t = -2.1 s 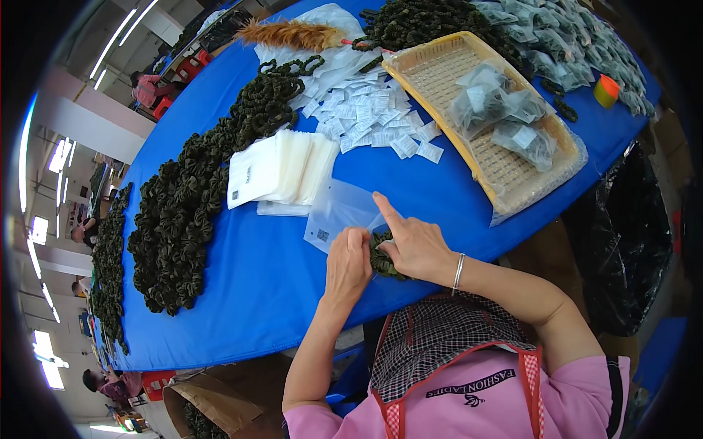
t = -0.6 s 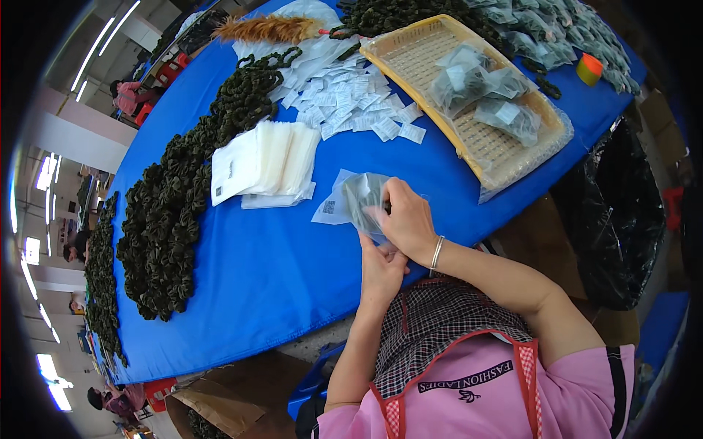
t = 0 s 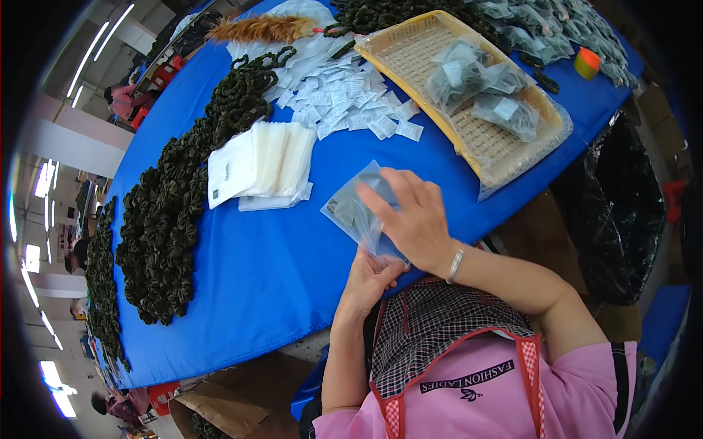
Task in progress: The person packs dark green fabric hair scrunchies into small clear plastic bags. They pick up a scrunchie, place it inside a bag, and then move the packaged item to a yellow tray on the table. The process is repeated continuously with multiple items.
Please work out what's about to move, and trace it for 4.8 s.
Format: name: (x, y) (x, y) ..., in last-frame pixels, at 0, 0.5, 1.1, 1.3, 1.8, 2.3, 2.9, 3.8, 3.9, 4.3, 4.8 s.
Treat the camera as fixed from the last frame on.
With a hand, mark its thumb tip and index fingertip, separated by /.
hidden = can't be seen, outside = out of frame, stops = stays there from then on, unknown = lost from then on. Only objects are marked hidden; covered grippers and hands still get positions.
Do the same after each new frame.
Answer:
clear plastic bag: (360, 209) (376, 213) (386, 207) (369, 208) (380, 215) (386, 215) (393, 228) (499, 107) (476, 102) hidden hidden
dark green scrunchie: (360, 204) (364, 197) (369, 193) (361, 194) (366, 197) (380, 216) (391, 227) (499, 107) (476, 102) hidden hidden
left hand: (404, 262)/(380, 232) (369, 244)/(349, 239) (371, 247)/(385, 242) (359, 246)/(371, 239) (341, 266)/(326, 245) (378, 255)/(376, 250) (364, 243)/(370, 258) (357, 242)/(343, 237) (343, 242)/(332, 236) (318, 232)/(310, 226) (198, 236)/(184, 238)
right hand: (382, 214)/(377, 197) (416, 207)/(416, 184) (392, 273)/(389, 267) (411, 267)/(409, 266) (615, 197)/(619, 197) (434, 251)/(429, 244) (423, 212)/(430, 219) (520, 124)/(539, 100) (482, 133)/(493, 112) (333, 126)/(331, 124) (334, 131)/(331, 125)

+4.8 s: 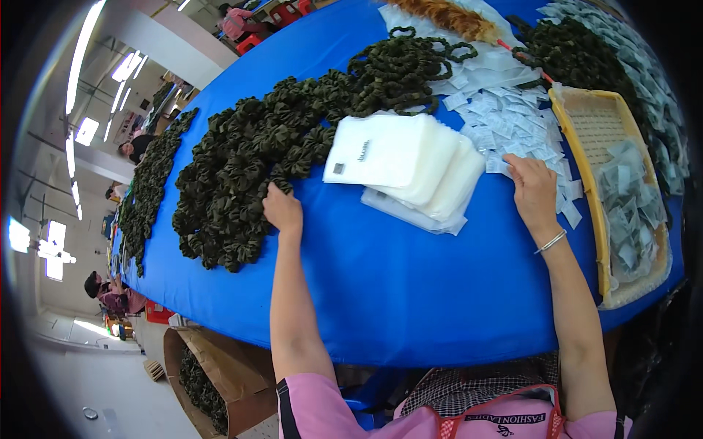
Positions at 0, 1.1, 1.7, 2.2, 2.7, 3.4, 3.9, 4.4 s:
dark green scrunchie: (279, 189) (439, 257) (456, 269) (445, 252) (504, 298) (530, 289) (468, 308) (468, 337)
small white sachet: (507, 165) (535, 193) (436, 63) (457, 214) (517, 295) (546, 288) (480, 300) (490, 327)
thin dark green hair tie: hidden hidden (430, 70) (440, 224) (507, 286) (533, 282) hidden hidden
clear plastic bag: hidden hidden hidden hidden hidden (403, 215) (430, 268) (444, 272)
left hand: (291, 190)/(273, 186) (427, 251)/(428, 238) (445, 269)/(441, 253) (431, 247)/(431, 232) (491, 283)/(491, 261) (416, 242)/(416, 237) (439, 304)/(442, 292) (442, 296)/(440, 293)
right hand: (509, 170)/(508, 161) (529, 196)/(527, 189) (434, 63)/(435, 62) (456, 218)/(456, 196) (504, 293)/(506, 262) (537, 283)/(539, 257) (466, 304)/(467, 280) (474, 331)/(474, 308)

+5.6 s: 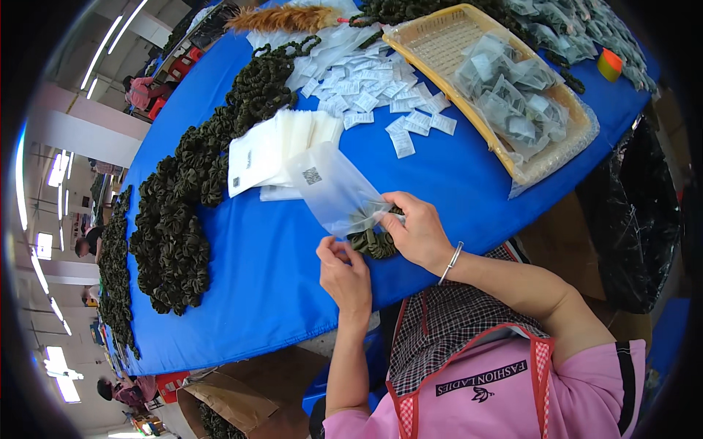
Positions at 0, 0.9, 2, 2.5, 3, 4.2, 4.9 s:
dark green scrunchie: (376, 232) (371, 203) (385, 202) (389, 192) (422, 183) (406, 221) (522, 94)
small white sachet: (393, 218) hidden hidden hidden hidden (406, 230) hidden
clear plastic bag: (335, 192) (380, 206) (390, 210) (393, 202) (430, 201) (406, 221) (522, 94)
left hand: (349, 246)/(334, 238) (413, 253)/(400, 232) (384, 248)/(394, 254) (380, 244)/(392, 241) (387, 249)/(392, 249) (383, 239)/(383, 255) (380, 245)/(376, 248)
right hand: (382, 215)/(384, 199) (382, 218)/(390, 174) (409, 265)/(404, 255) (416, 267)/(414, 265) (649, 231)/(650, 229) (442, 212)/(448, 211) (441, 138)/(451, 119)

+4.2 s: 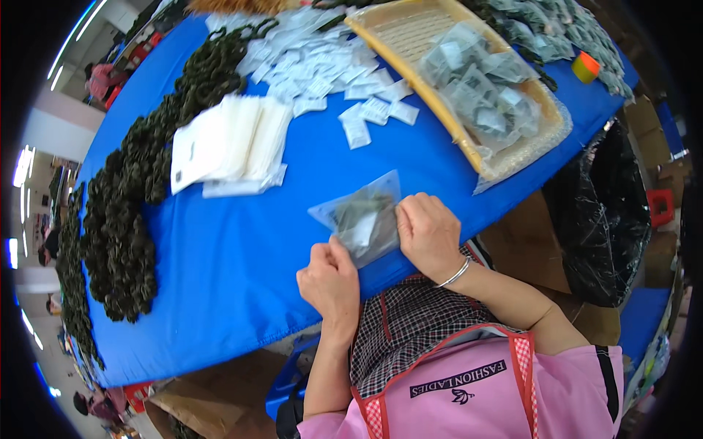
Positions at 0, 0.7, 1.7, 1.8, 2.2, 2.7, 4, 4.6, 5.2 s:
dark green scrunchie: (360, 219) (499, 86) hidden hidden hidden hidden hidden hidden hidden
clear plastic bag: (360, 219) (499, 86) hidden hidden hidden hidden hidden hidden hidden
dark green scrunchie: hidden hidden (165, 220) (218, 235) (258, 228) (250, 220) (326, 191) (348, 258) (357, 220)
small white sachet: hidden hidden (353, 124) (308, 118) (232, 78) (244, 179) (344, 173) (355, 246) (376, 193)
thin dark green hair tie: hidden hidden hidden hidden (232, 89) (228, 193) (324, 183) hidden hidden
clear plastic bag: hidden hidden hidden hidden hidden hidden (205, 196) (281, 226) (326, 172)
left hand: (335, 238)/(335, 256) (332, 246)/(327, 249) (151, 225)/(158, 222) (187, 239)/(198, 231) (229, 230)/(236, 225) (218, 229)/(234, 220) (221, 204)/(218, 196) (321, 247)/(317, 243) (334, 240)/(320, 233)
right hand: (401, 209)/(408, 209) (403, 128)/(416, 108) (345, 128)/(345, 121) (302, 120)/(302, 115) (231, 76)/(235, 76) (231, 161)/(232, 155) (323, 174)/(326, 158) (346, 244)/(337, 209) (355, 193)/(354, 184)

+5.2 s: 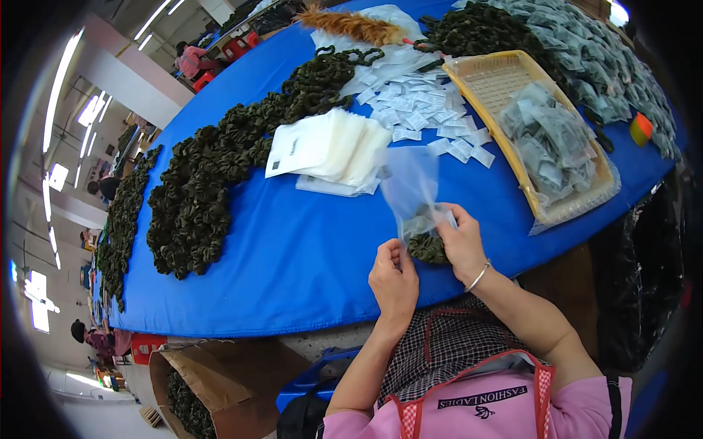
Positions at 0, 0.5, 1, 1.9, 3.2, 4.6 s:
dark green scrunchie: (428, 238) (413, 226) (398, 210) (409, 214) (407, 220) (425, 239)
clear plastic bag: (412, 192) (399, 203) (400, 212) (414, 227) (413, 230) (425, 250)
left hand: (405, 250)/(395, 242) (405, 253)/(390, 242) (432, 264)/(422, 247) (388, 255)/(378, 254) (397, 257)/(404, 265) (400, 288)/(408, 279)
right hand: (432, 214)/(432, 208) (423, 216)/(431, 185) (408, 215)/(425, 190) (450, 228)/(447, 212) (594, 209)/(595, 216) (458, 298)/(441, 288)

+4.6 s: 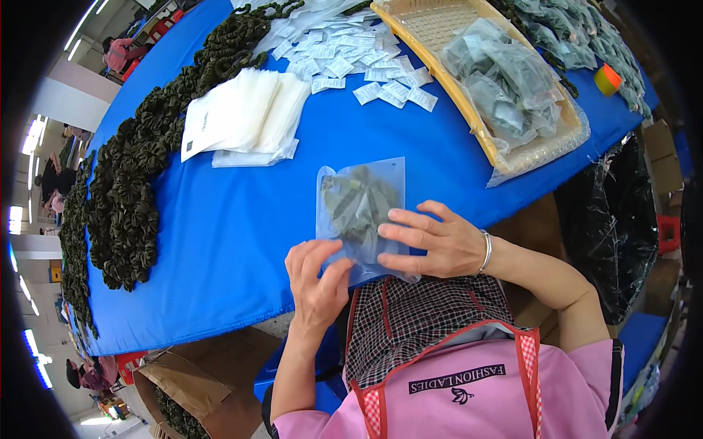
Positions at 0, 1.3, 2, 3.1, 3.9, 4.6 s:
dark green scrunchie: (360, 204) (370, 201) (375, 195) hidden hidden hidden
clear plastic bag: (362, 217) (371, 204) (377, 196) hidden hidden hidden
small white sachet: hidden hidden hidden (381, 80) (330, 113) (309, 174)
thin dark green hair tie: hidden hidden hidden hidden (268, 78) (308, 180)
left hand: (340, 264)/(347, 255) (334, 231)/(339, 237) (352, 215)/(350, 231) (304, 183)/(293, 178) (256, 88)/(253, 80) (149, 209)/(140, 213)
right hand: (410, 267)/(387, 261) (412, 194)/(413, 202) (410, 187)/(423, 170) (371, 103)/(370, 101) (331, 114)/(326, 102) (306, 167)/(305, 165)

